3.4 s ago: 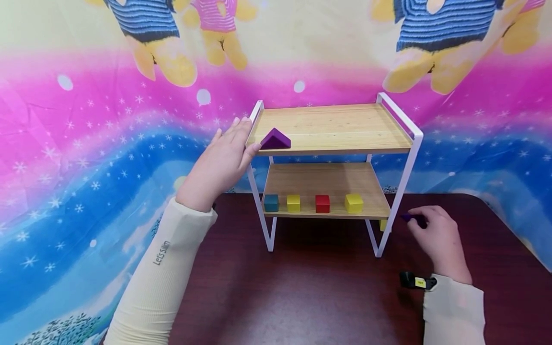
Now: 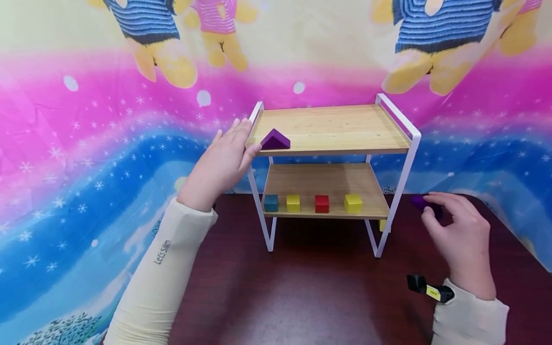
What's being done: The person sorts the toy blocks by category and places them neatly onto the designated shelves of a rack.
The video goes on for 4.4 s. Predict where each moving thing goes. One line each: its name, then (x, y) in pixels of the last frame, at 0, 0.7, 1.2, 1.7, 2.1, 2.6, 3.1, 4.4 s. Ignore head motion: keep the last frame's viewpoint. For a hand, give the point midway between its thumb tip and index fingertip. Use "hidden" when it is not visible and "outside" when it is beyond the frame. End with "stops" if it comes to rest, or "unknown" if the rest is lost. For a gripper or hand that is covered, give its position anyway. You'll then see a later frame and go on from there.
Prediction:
purple triangular block: (423, 204) (420, 204) (415, 202) (409, 202) (405, 199) (395, 198) (384, 198) (365, 185)
right hand: (431, 202) (426, 201) (425, 201) (419, 200) (414, 199) (404, 200) (393, 202) (375, 188)

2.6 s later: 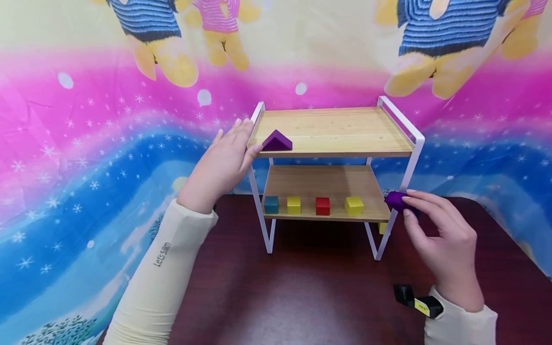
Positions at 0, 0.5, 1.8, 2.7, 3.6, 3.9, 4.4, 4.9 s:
purple triangular block: (398, 201) (387, 201) (369, 188) (359, 177) (352, 166) (349, 162) (347, 152) (335, 144)
right hand: (408, 204) (396, 206) (379, 191) (369, 180) (359, 168) (359, 164) (355, 155) (342, 146)

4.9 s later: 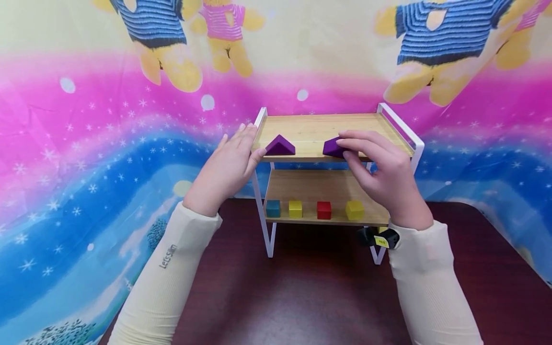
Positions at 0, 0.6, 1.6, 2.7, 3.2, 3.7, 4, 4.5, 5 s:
purple triangular block: (337, 148) (327, 144) stops
right hand: (344, 150) (333, 142) (329, 145) (345, 153) (357, 165) (362, 177) (369, 184) (375, 197) (386, 201)

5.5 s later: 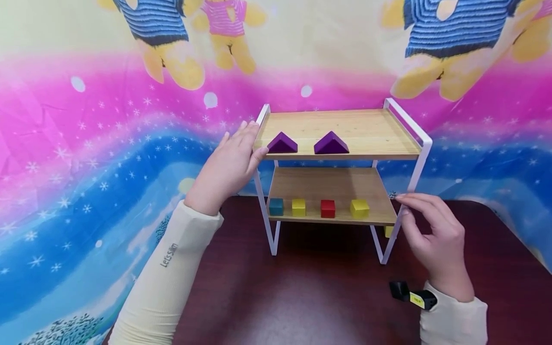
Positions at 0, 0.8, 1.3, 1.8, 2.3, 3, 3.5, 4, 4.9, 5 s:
right hand: (405, 203) (424, 201) (412, 208) (405, 221) (400, 227) (395, 231) (394, 231) (396, 233) stops

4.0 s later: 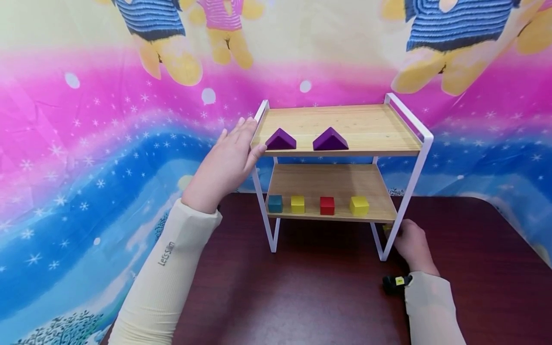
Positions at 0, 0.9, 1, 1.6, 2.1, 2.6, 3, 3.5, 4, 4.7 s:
yellow triangular block: (389, 228) (390, 230) (391, 230) (394, 231) (403, 227) (407, 225) (408, 225) (410, 224) (411, 222) (413, 219)
right hand: (396, 231) (397, 233) (397, 233) (397, 230) (402, 229) (405, 227) (406, 226) (407, 224) (407, 221) (411, 218)

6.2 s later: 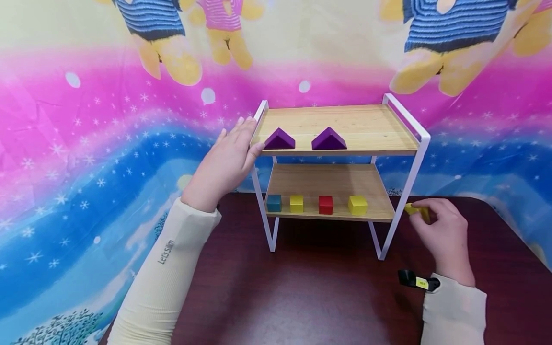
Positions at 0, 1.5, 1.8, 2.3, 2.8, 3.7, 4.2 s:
yellow triangular block: (417, 212) (427, 205) (429, 205) (431, 205) (429, 205) (418, 204) (411, 199)
right hand: (417, 209) (431, 206) (433, 205) (436, 205) (436, 207) (427, 208) (420, 204)

